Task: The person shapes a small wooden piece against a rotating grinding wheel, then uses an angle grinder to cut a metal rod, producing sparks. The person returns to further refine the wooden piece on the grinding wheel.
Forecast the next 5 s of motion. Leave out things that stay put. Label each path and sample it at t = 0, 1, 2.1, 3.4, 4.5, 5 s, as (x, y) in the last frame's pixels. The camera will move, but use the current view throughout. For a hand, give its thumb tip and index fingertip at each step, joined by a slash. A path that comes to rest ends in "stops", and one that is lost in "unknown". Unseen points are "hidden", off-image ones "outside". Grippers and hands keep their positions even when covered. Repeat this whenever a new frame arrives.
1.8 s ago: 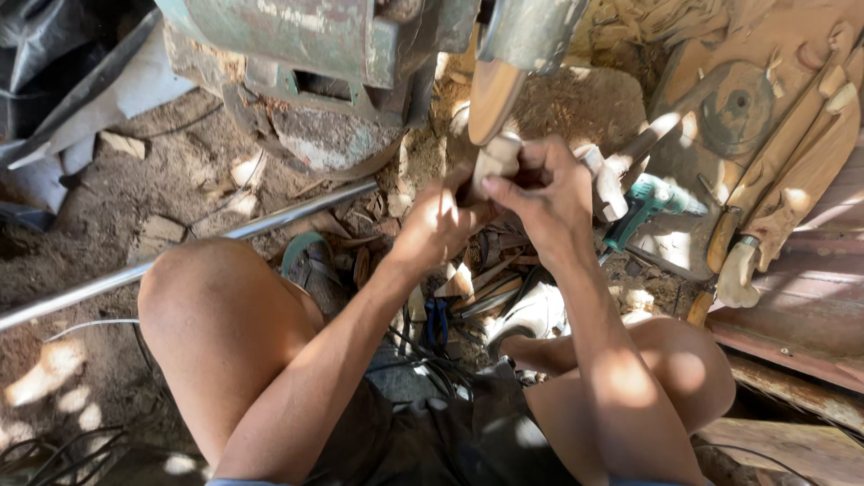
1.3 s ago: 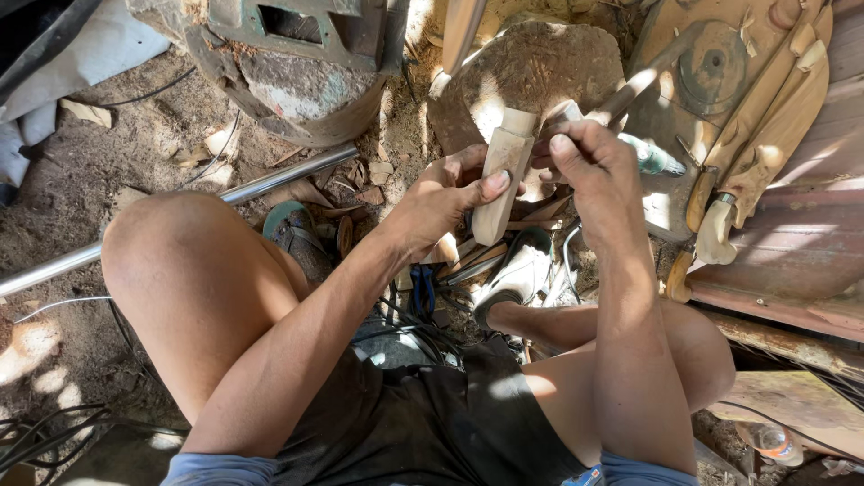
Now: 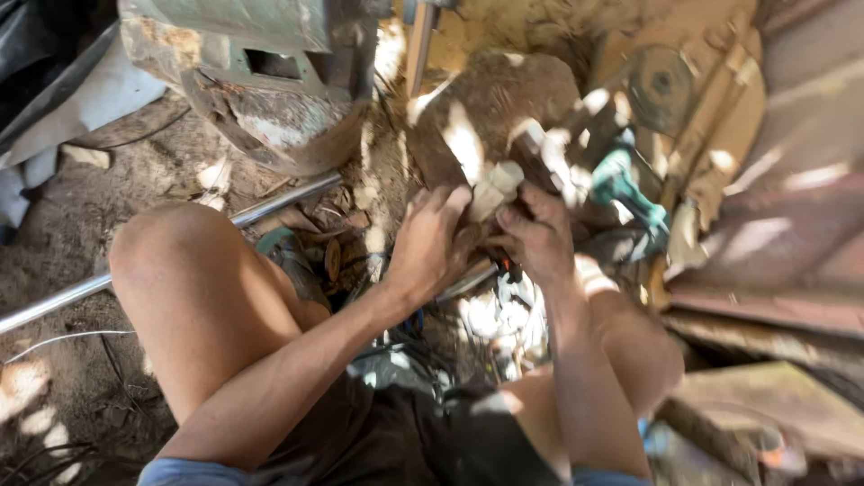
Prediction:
small carved wooden handle piece: (493, 193) (420, 136) (421, 165) (396, 298) (390, 292) (390, 292)
left hand: (475, 232)/(471, 215) (441, 168)/(417, 152) (432, 171)/(428, 166) (383, 282)/(376, 282) unknown
right hand: (500, 211)/(492, 190) (443, 148)/(442, 124) (439, 150)/(459, 132) (512, 290)/(511, 265) (608, 303)/(606, 285) (576, 317)/(578, 295)

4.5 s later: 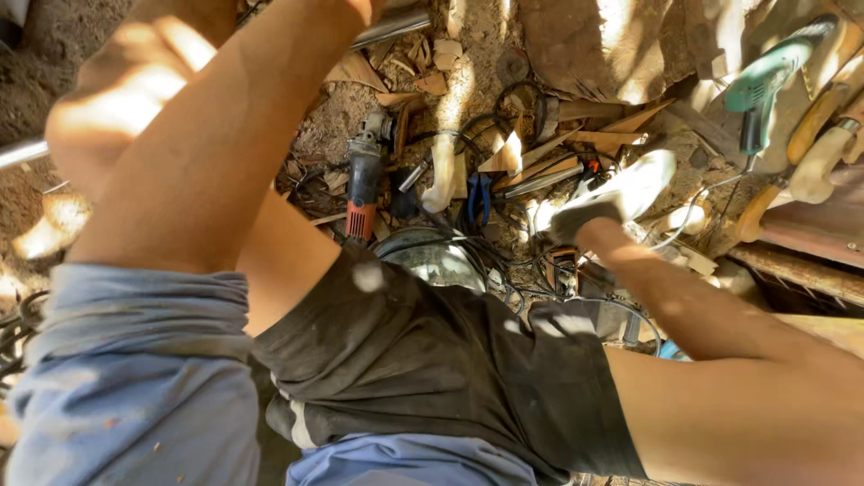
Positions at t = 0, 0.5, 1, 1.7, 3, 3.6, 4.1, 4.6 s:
black and orange angle grinder: (365, 182) (365, 182) (365, 182) (365, 182) (329, 144) (617, 175) (515, 232) (526, 312)
brown flap sanding disc: (401, 128) (401, 128) (401, 128) hidden (366, 75) (759, 124) hidden hidden
right hand: (793, 258)/(792, 222) (730, 271)/(743, 235) (689, 279)/(713, 278) (615, 346)/(617, 314) (515, 295)/(526, 265) (558, 280)/(601, 195) (560, 282)/(522, 238) (638, 253)/(594, 201)

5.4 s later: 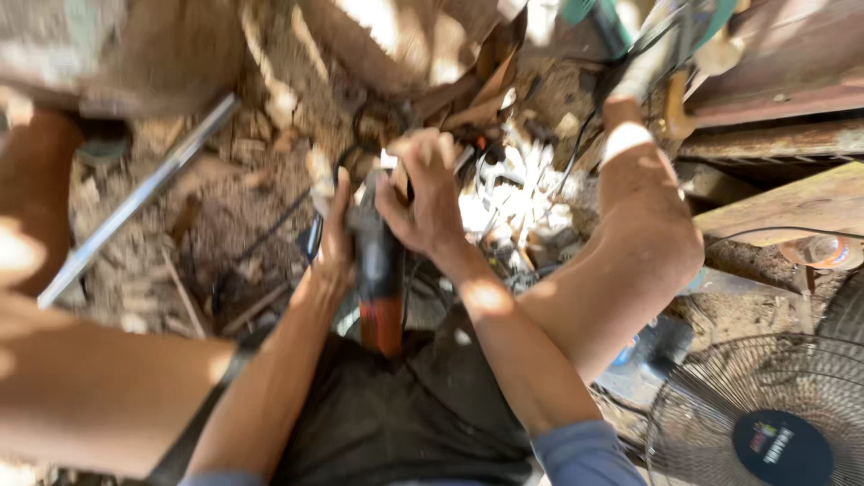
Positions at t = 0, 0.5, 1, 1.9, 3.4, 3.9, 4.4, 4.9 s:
black and orange angle grinder: (378, 263) (376, 231) (361, 209) (377, 214) (370, 213) (363, 203) (363, 203) (368, 198)
brown flap sanding disc: hidden (391, 175) (357, 149) (375, 153) (369, 151) (297, 160) (267, 187) (267, 187)
small metal lock nut: hidden (407, 174) (370, 147) (390, 150) hidden hidden hidden hidden
left hand: (348, 182)/(392, 192) (355, 157)/(369, 152) (363, 158)/(367, 158) (382, 139)/(376, 133) (373, 156)/(370, 147) (301, 153)/(284, 142) (312, 176)/(305, 161) (349, 113)/(362, 130)
right hand: (378, 181)/(389, 157) (402, 174)/(410, 143) (375, 159)/(381, 127) (392, 158)/(399, 139) (387, 170)/(376, 152) (498, 96)/(503, 101) (508, 88)/(512, 96) (412, 178)/(416, 177)

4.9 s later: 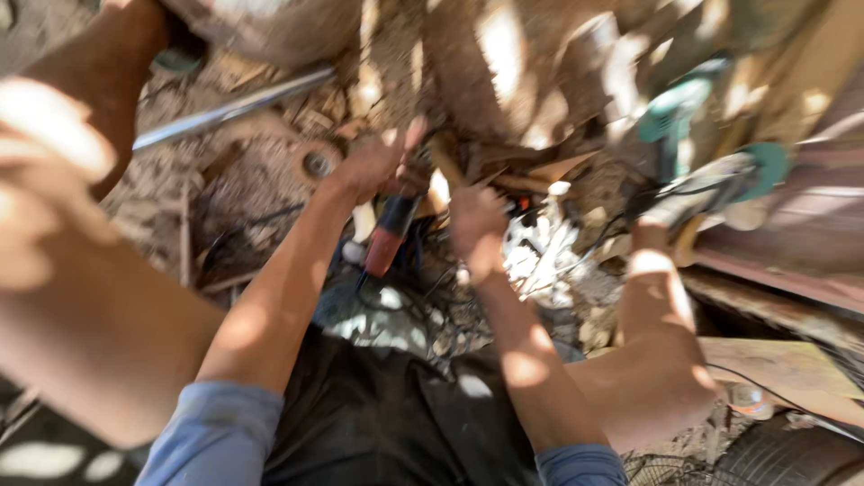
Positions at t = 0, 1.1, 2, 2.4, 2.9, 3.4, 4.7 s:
black and orange angle grinder: (398, 213) (380, 231) (380, 222) (381, 218) (383, 217) (382, 219) (358, 313)
thin yellow cutting disc: (447, 162) (403, 175) (401, 165) (402, 161) (405, 161) (404, 163) (404, 237)
small metal lock nut: hidden (435, 181) (408, 169) (409, 167) (409, 163) hidden hidden
left hand: (410, 131)/(410, 148) (392, 179)/(386, 180) (392, 170)/(387, 172) (393, 170)/(387, 173) (392, 170)/(388, 171) (392, 170)/(390, 170) (341, 239)/(370, 236)
right hand: (446, 209)/(448, 208) (437, 188)/(439, 173) (414, 170)/(418, 154) (408, 160)/(413, 153) (412, 157)/(418, 168) (406, 159)/(415, 162) (392, 306)/(408, 196)

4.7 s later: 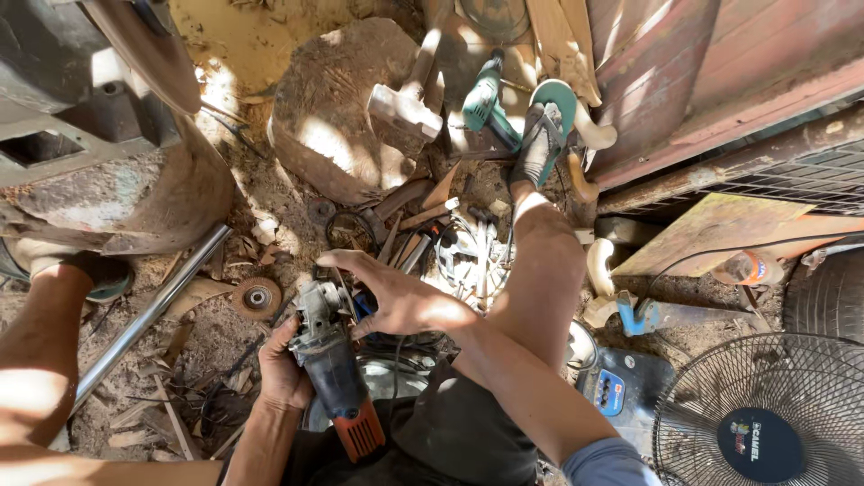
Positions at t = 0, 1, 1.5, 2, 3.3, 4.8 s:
black and orange angle grinder: (333, 371) (420, 241) (432, 252) (441, 253) (523, 248) (506, 235)
long shiny metal pipe: (149, 317) (149, 317) (149, 317) (149, 317) (452, 101) hidden
thin yellow cutting disc: (346, 293) (472, 184) (454, 173) (447, 175) (554, 187) (532, 166)
small metal lock nut: hidden (473, 184) (455, 174) (447, 174) (553, 185) (532, 166)
left hand: (290, 317)/(320, 307) (424, 321)/(376, 273) (423, 359)/(420, 296) (434, 354)/(426, 307) (308, 304)/(299, 264) unknown
right hand: (349, 345)/(321, 255) (421, 269)/(415, 237) (439, 249)/(422, 234) (438, 243)/(427, 240) (524, 228)/(510, 228) (500, 226)/(497, 224)

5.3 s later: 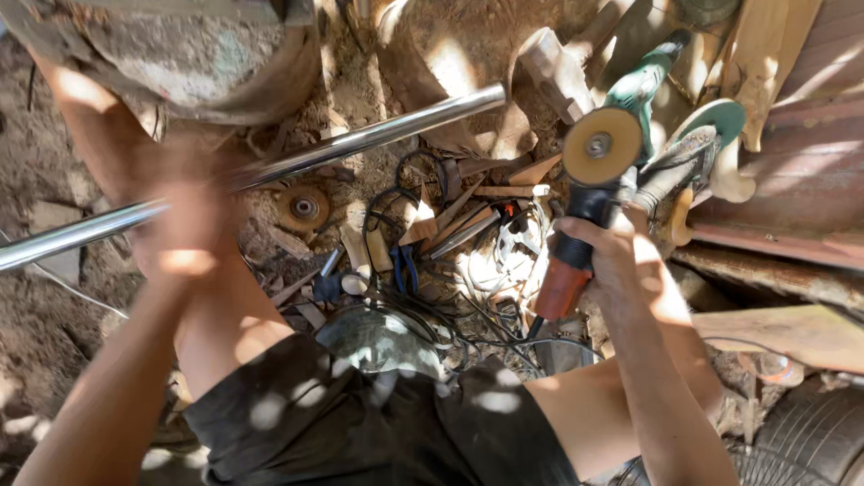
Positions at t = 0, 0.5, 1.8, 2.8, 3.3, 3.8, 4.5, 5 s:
black and orange angle grinder: (582, 232) (575, 228) (575, 218) (553, 212) (552, 210) stops
long shiny metal pipe: (257, 175) (301, 187) (316, 196) (296, 199) (291, 205) stops
thin yellow cutting disc: (601, 146) (555, 152) (545, 156) (512, 159) stops
small metal lock nut: (598, 144) (552, 155) (540, 158) (508, 161) stops
left hand: (322, 197)/(293, 157) (451, 161)/(426, 151) (454, 169)/(444, 173) (436, 176)/(416, 162) (439, 179)/(411, 162) (441, 179)/(422, 166) (441, 171)/(424, 162) (429, 168)/(429, 163)
right hand: (563, 229)/(567, 220) (551, 227)/(555, 216) (550, 226)/(555, 213) (526, 220)/(536, 206) (524, 219)/(529, 204) (526, 219)/(531, 209) stops

